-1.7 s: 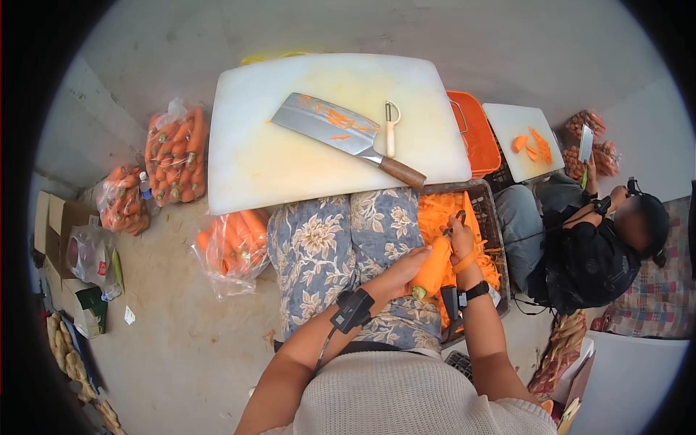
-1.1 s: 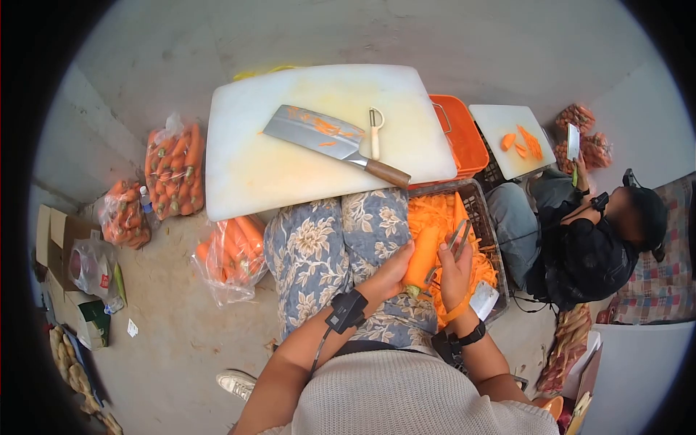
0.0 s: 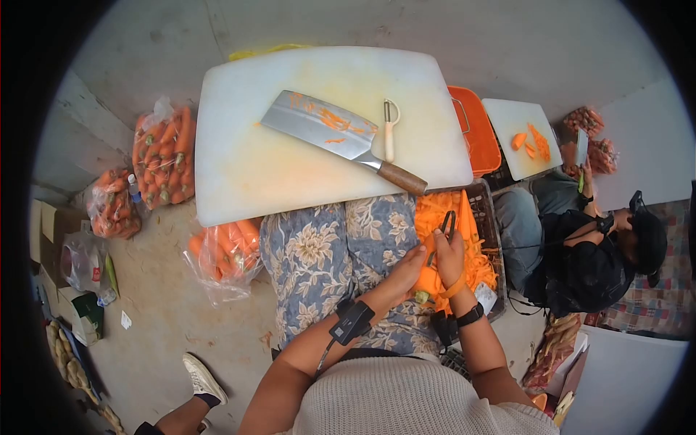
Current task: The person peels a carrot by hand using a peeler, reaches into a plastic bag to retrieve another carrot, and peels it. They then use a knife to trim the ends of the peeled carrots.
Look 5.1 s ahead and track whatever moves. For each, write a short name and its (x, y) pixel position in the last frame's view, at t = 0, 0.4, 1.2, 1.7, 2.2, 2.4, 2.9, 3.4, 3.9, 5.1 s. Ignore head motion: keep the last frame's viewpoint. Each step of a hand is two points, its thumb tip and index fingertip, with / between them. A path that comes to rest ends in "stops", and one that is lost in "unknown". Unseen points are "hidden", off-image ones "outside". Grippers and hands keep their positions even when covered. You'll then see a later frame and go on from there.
large carrot: (431, 274) (432, 276) (432, 275) (432, 274) (431, 278) (433, 282) (434, 288) (430, 282) (432, 278) (431, 271)
metal peeler: (445, 232) (446, 227) (446, 227) (448, 228) (450, 234) (453, 234) (462, 241) (453, 270) (447, 267) hidden
left hand: (423, 248)/(430, 247) (423, 247)/(428, 247) (424, 249)/(429, 250) (426, 253)/(435, 255) (429, 261)/(434, 262) (433, 264)/(440, 267) (437, 272)/(442, 277) (431, 268)/(438, 279) (433, 269)/(439, 271) (433, 267)/(437, 263)
right hand: (436, 232)/(439, 233) (440, 225)/(442, 228) (443, 221)/(442, 232) (444, 220)/(441, 235) (446, 224)/(446, 240) (448, 227)/(446, 240) (458, 235)/(454, 250) (444, 271)/(445, 275) (437, 270)/(443, 272) (441, 267)/(445, 271)

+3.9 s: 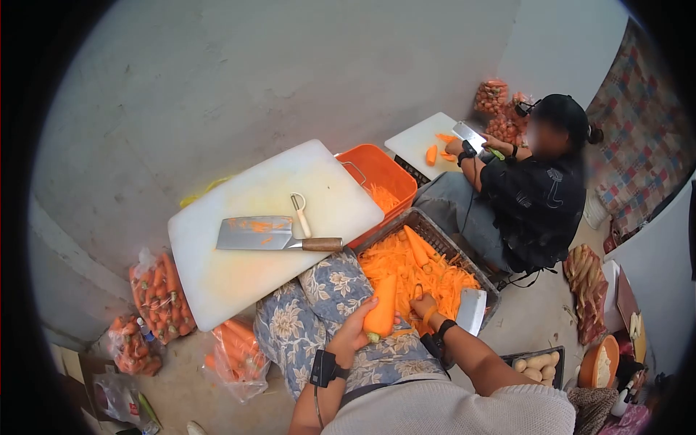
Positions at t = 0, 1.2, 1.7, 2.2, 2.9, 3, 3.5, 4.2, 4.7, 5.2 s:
metal peeler: (416, 294) hidden hidden hidden (378, 282) (384, 288) (416, 317) hidden hidden (408, 264)
left hand: (376, 297)/(388, 298) (373, 296)/(383, 293) (373, 294)/(383, 293) (373, 295)/(384, 293) (375, 297)/(386, 294) (374, 295)/(387, 293) (376, 295)/(390, 297) (372, 296)/(386, 297) (373, 294)/(387, 293) (358, 287)/(382, 289)
right hand: (410, 301)/(417, 300) (411, 297)/(417, 298) (411, 298)/(417, 299) (413, 298)/(419, 301) (385, 293)/(382, 278) (395, 303)/(391, 290) (418, 327)/(422, 316) (397, 305)/(407, 300) (394, 301)/(407, 300) (398, 263)/(403, 265)

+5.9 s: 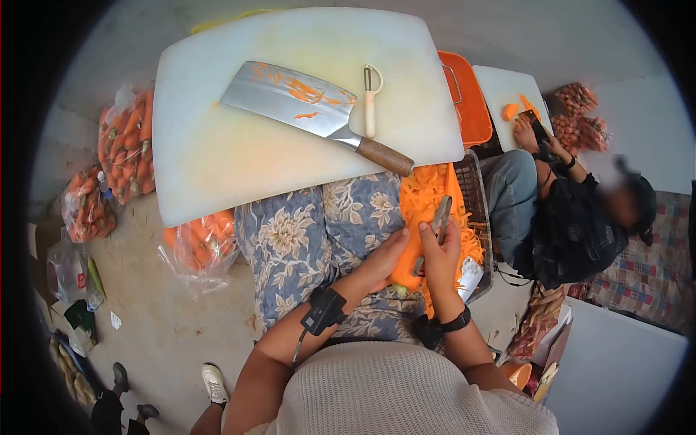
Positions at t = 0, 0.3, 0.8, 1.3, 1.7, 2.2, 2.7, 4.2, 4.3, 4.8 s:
metal peeler: (436, 226) (436, 221) (438, 228) (433, 214) (436, 205) (436, 202) (436, 204) (447, 231) (445, 230) (433, 207)
left hand: (406, 229)/(421, 230) (402, 227)/(419, 228) (409, 228)/(423, 219) (410, 230)/(417, 218) (411, 237)/(416, 230) (415, 242)/(419, 233) (420, 245)/(422, 235) (406, 232)/(424, 236) (406, 231)/(424, 233) (402, 227)/(422, 233)
right hand: (423, 227)/(430, 227) (425, 219)/(429, 218) (421, 234)/(435, 225) (422, 215)/(427, 215) (426, 202)/(429, 203) (425, 203)/(427, 203) (426, 202)/(425, 203) (428, 242)/(448, 233) (427, 242)/(447, 234) (425, 212)/(439, 215)

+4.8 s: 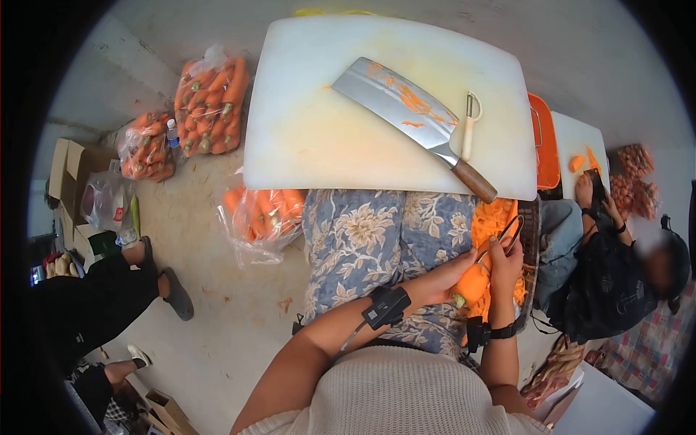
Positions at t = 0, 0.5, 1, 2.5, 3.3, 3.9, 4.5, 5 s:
metal peeler: (502, 237) (504, 234) (507, 235) (502, 251) (507, 235) (503, 236) (509, 248) (501, 266)
left hand: (473, 249)/(487, 260) (477, 252)/(487, 258) (479, 260)/(486, 265) (476, 252)/(488, 256) (479, 258)/(484, 259) (481, 264)/(485, 266) (476, 268)/(480, 275) (472, 254)/(485, 258)
right hand: (494, 240)/(505, 246) (496, 234)/(500, 243) (506, 233)/(500, 233) (494, 254)/(499, 250) (501, 234)/(499, 235) (502, 234)/(494, 234) (505, 241)/(498, 245) (492, 270)/(502, 257)

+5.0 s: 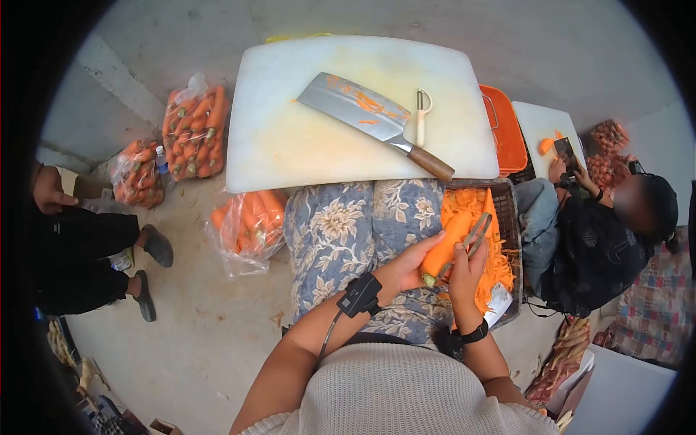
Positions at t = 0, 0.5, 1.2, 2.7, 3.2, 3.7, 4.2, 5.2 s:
metal peeler: (471, 239) (467, 230) (474, 212) (509, 229) (465, 231) (462, 227) (470, 218) (476, 203)
left hand: (440, 231)/(456, 236) (442, 226)/(456, 232) (445, 232)/(454, 240) (445, 238)/(460, 250) (445, 234)/(457, 239) (443, 231)/(456, 236) (445, 233)/(456, 236) (447, 237)/(454, 244)
right hand: (462, 244)/(472, 232) (459, 234)/(465, 222) (467, 213)/(469, 215) (505, 225)/(506, 226) (451, 239)/(469, 221) (451, 234)/(463, 218) (458, 224)/(463, 225) (467, 204)/(467, 213)

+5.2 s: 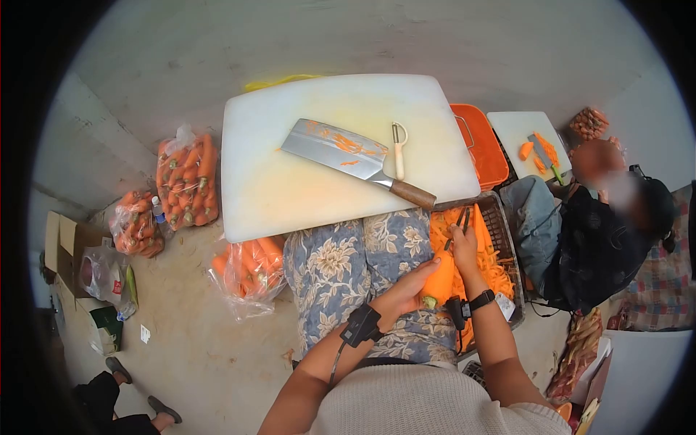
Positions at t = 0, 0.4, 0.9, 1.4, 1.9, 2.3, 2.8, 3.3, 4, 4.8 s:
metal peeler: (461, 223) (457, 233) (483, 260) (450, 253) (461, 235) (463, 224) (472, 230) (474, 254) (451, 245) (453, 231)
right hand: (453, 225)/(454, 233) (458, 228)/(453, 232) (480, 259)/(480, 259) (443, 262)/(453, 243) (452, 240)/(457, 237) (456, 225)/(461, 229) (472, 225)/(473, 231) (469, 258)/(475, 245) (443, 252)/(452, 242) (446, 233)/(450, 237)

